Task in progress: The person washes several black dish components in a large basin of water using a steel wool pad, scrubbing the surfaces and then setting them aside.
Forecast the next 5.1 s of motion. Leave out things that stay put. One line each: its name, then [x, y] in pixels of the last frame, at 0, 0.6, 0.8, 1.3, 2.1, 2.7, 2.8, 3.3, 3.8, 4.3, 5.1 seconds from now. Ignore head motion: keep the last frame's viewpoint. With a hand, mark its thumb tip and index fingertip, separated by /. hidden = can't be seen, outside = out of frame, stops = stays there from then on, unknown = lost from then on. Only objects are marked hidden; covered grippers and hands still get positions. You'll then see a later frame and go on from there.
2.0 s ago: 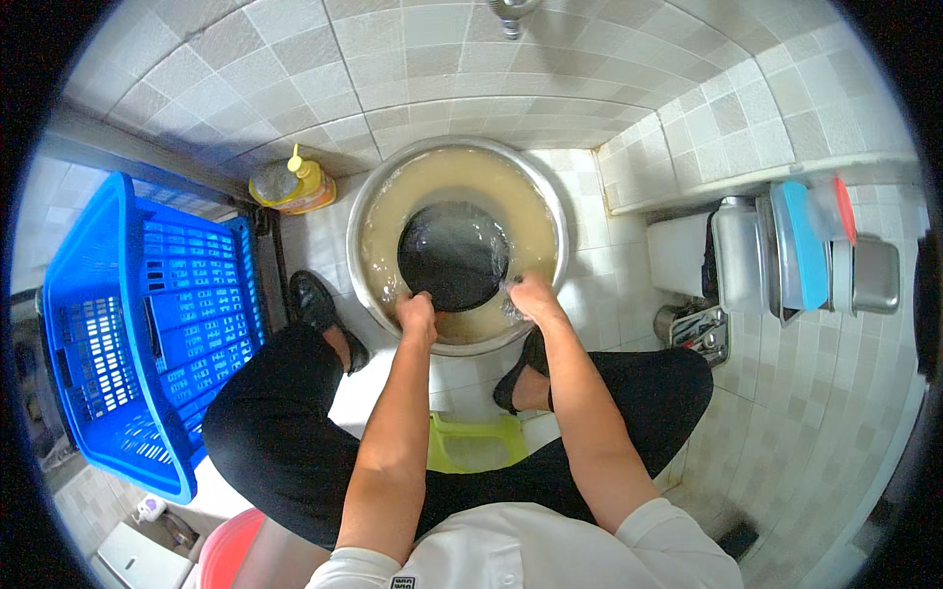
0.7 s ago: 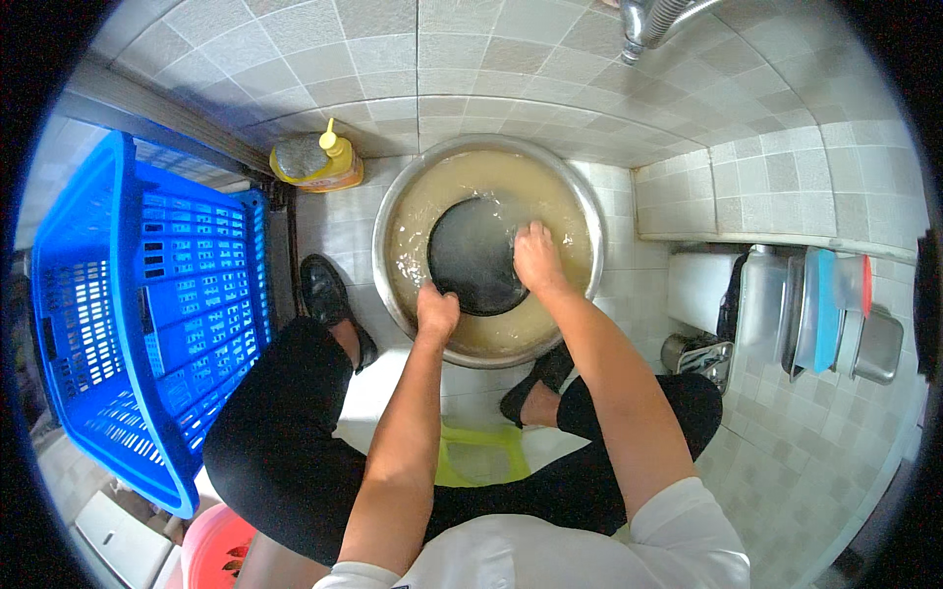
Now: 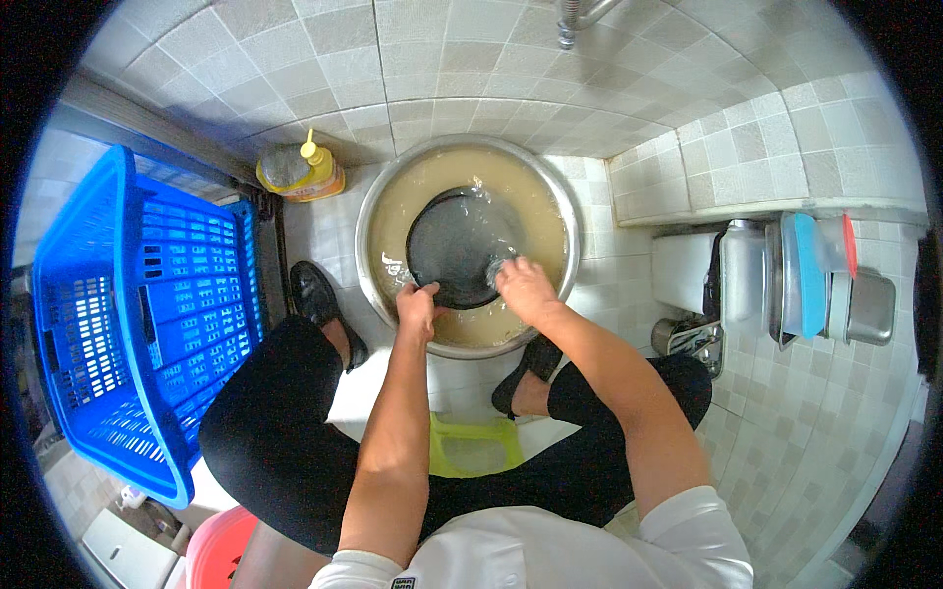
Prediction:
round black pan: [463, 247] [439, 230] [474, 221] [535, 244] [529, 239] [615, 242] [619, 244] [618, 277] [587, 255] [573, 236] [586, 224]
steel wool pad: [498, 274] [496, 251] [491, 262] stops
left hand: [435, 281]/[432, 279] [415, 243]/[407, 232] [436, 256]/[446, 231] [483, 284]/[507, 264] [477, 252]/[479, 232] [452, 248]/[447, 245] [451, 249]/[446, 246] [406, 268]/[390, 264] [361, 289]/[336, 287] [361, 294]/[339, 293] [366, 293]/[353, 294]
right hand: [507, 288]/[502, 277] [505, 264]/[512, 236] [507, 244]/[532, 207] [606, 240]/[593, 217] [612, 242]/[611, 240] [665, 249]/[668, 253] [671, 251]/[675, 257] [624, 307]/[620, 308] [589, 285]/[584, 289] [565, 274]/[558, 274] [565, 265]/[563, 277]

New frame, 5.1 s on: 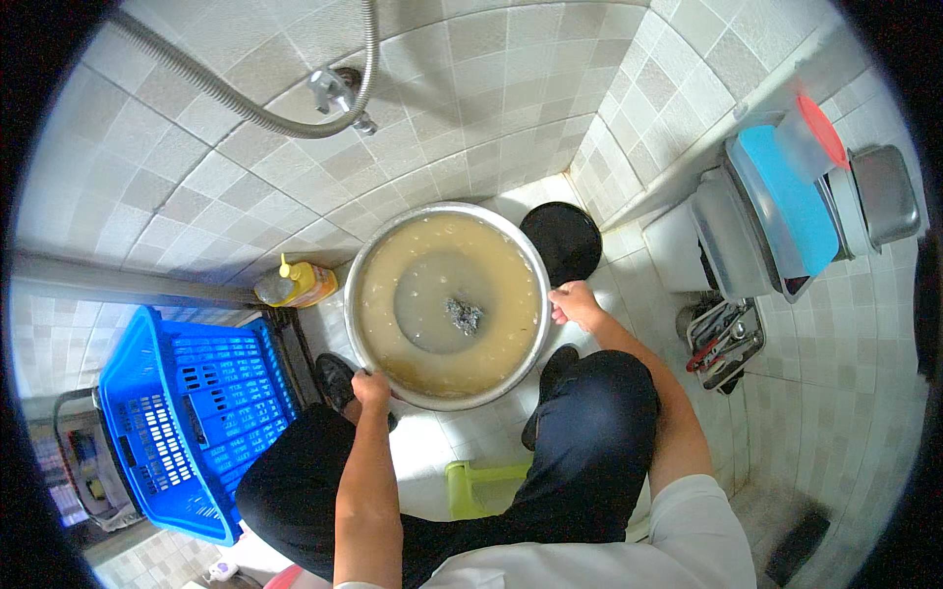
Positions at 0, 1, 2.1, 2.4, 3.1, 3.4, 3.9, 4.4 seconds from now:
round black pan: [443, 302] [443, 302] [416, 314] [422, 319] [422, 317] [421, 317] [410, 305] [410, 306]
steel wool pad: [463, 315] [463, 315] [416, 342] [409, 298] [475, 327] [452, 336] [393, 331] [408, 337]
large steel basin: [448, 305] [423, 322] stops
left hand: [376, 371]/[368, 374] [338, 355]/[327, 349] [410, 356]/[402, 355] [418, 357]/[411, 358] [416, 356]/[410, 353] [410, 357]/[412, 354] [385, 350]/[396, 344] [409, 347]/[405, 345]
right hand: [547, 293]/[550, 304] [526, 348]/[533, 356] [425, 345]/[411, 328] [410, 307]/[404, 298] [474, 322]/[476, 320] [445, 360]/[446, 357] [391, 325]/[388, 320] [418, 347]/[410, 332]

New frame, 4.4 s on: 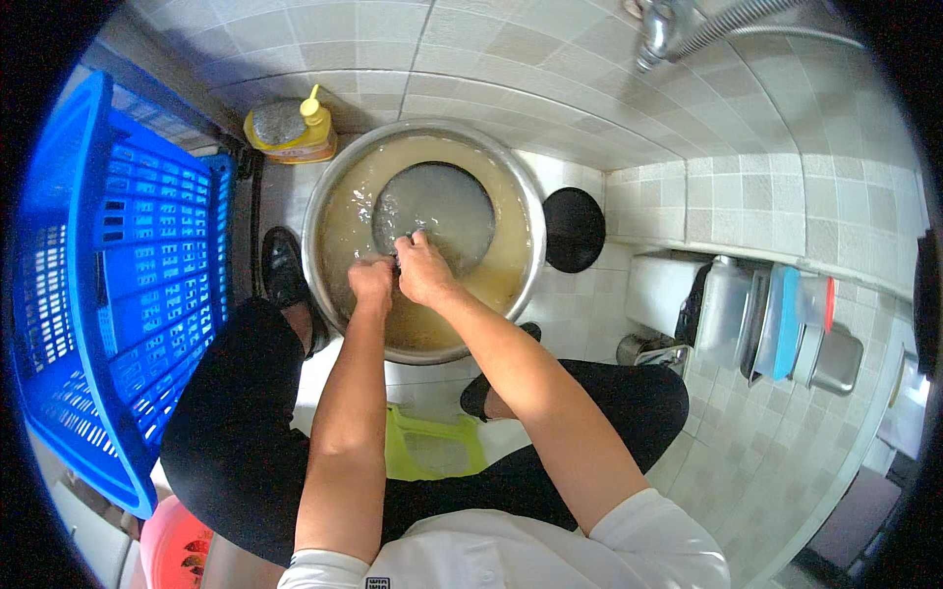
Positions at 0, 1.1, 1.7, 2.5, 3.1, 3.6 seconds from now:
round black pan: [433, 221] [423, 272] [382, 259] [365, 250] [401, 265] [415, 259]
steel wool pad: [404, 250] [380, 260] [406, 268] [429, 256] [434, 223] [446, 243]
left hand: [394, 261]/[388, 256] [390, 298]/[390, 268] [369, 296]/[359, 268] [348, 305]/[329, 278] [376, 309]/[362, 289] [391, 295]/[389, 278]
right hand: [413, 268]/[410, 247] [386, 265]/[381, 250] [426, 271]/[423, 262] [424, 278]/[429, 262] [414, 236]/[415, 233] [475, 240]/[473, 243]

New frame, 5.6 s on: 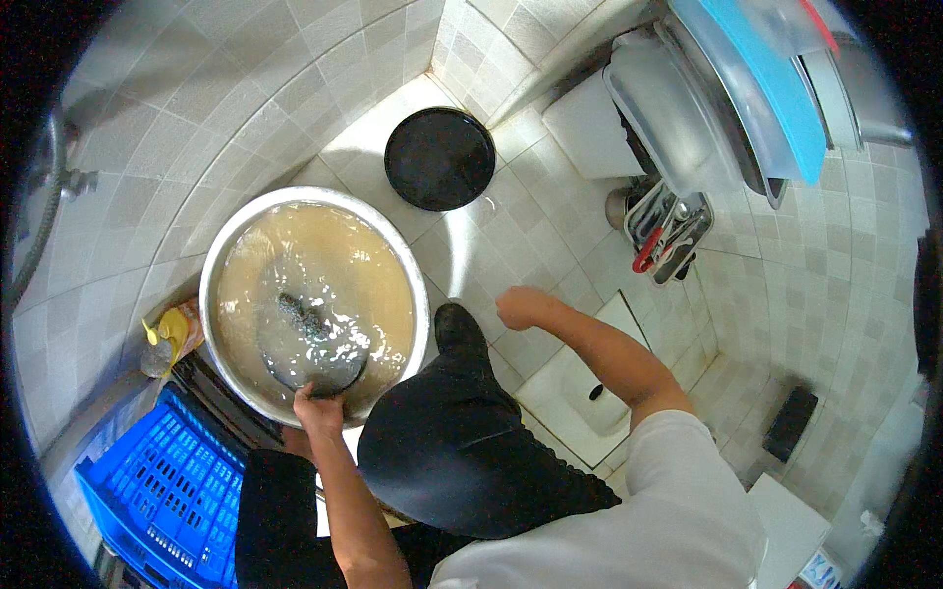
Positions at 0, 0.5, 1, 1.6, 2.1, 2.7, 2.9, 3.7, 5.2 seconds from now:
round black pan: [312, 343] [322, 336] [301, 342] [309, 339] [298, 333] [297, 330] [300, 329] [308, 335] [327, 313]
steel wool pad: [302, 315] [302, 315] [302, 315] [302, 315] [302, 315] [302, 315] [302, 315] [302, 315] [304, 372]
left hand: [309, 382]/[314, 369] [305, 387]/[309, 372] [301, 386]/[304, 374] [298, 380]/[311, 370] [304, 387]/[306, 377] [307, 389]/[308, 381] [305, 383]/[306, 376] [309, 382]/[315, 372] [336, 359]/[327, 351]
right hand: [508, 312]/[512, 312] [527, 304]/[527, 300] [574, 364]/[568, 342] [571, 362]/[566, 342] [572, 362]/[566, 339] [608, 411]/[609, 398] [591, 401]/[594, 391] [457, 313]/[452, 306] [331, 357]/[309, 350]

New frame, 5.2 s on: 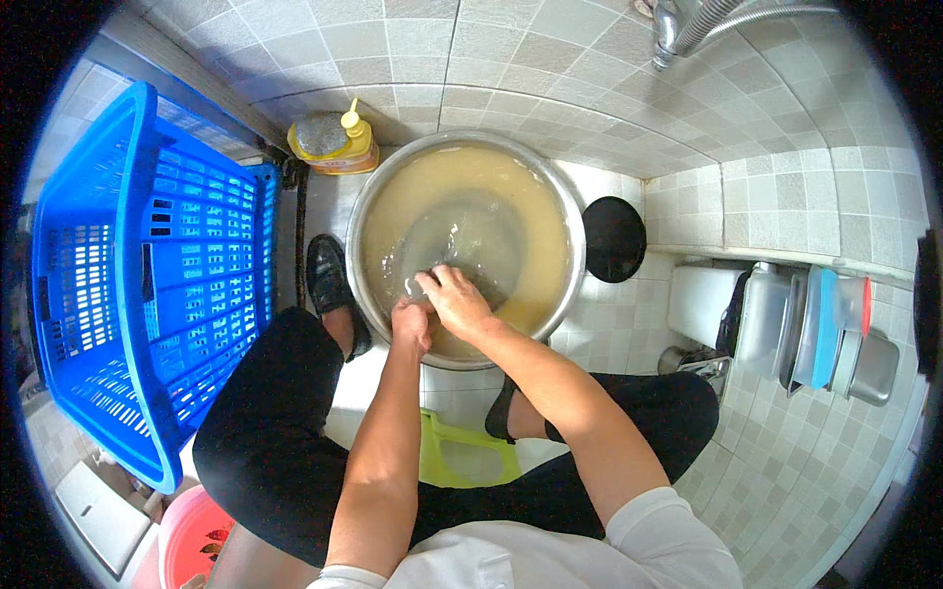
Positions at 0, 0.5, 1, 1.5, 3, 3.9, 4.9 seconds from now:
steel wool pad: [423, 286] [460, 220] [488, 271] [435, 289] [458, 249] [425, 275] [475, 315]
left hand: [428, 301]/[424, 288] [432, 305]/[424, 293] [434, 297]/[429, 289] [411, 290]/[438, 283] [442, 300]/[437, 287] [449, 304]/[451, 288] [446, 302]/[449, 296]
right hand: [439, 295]/[426, 274] [462, 229]/[461, 223] [481, 301]/[478, 290] [445, 296]/[439, 286] [469, 254]/[463, 244] [439, 266]/[425, 260] [474, 302]/[485, 293]

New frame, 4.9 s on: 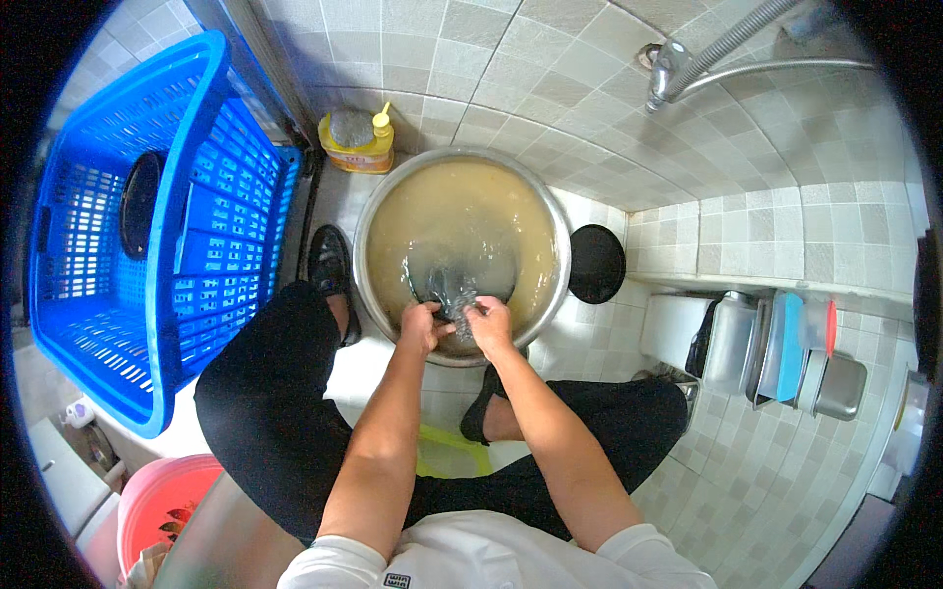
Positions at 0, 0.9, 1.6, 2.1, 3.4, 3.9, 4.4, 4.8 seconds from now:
round black pan: [461, 275] [484, 263] [451, 253] [450, 268] [453, 271] stops
steel wool pad: [464, 318] [509, 285] [501, 285] [491, 263] [409, 267] [497, 258] [446, 302] [496, 233]
left hand: [437, 305]/[440, 300] [472, 315]/[476, 284] [437, 267]/[435, 261] [428, 282]/[422, 281] [390, 276]/[420, 270] [411, 272]/[424, 275] stops
right hand: [464, 307]/[474, 300] [523, 276]/[518, 276] [504, 278]/[513, 271] [493, 271]/[501, 256] [420, 277]/[414, 266] [499, 264]/[502, 250] [454, 318]/[453, 300] [497, 237]/[499, 221]

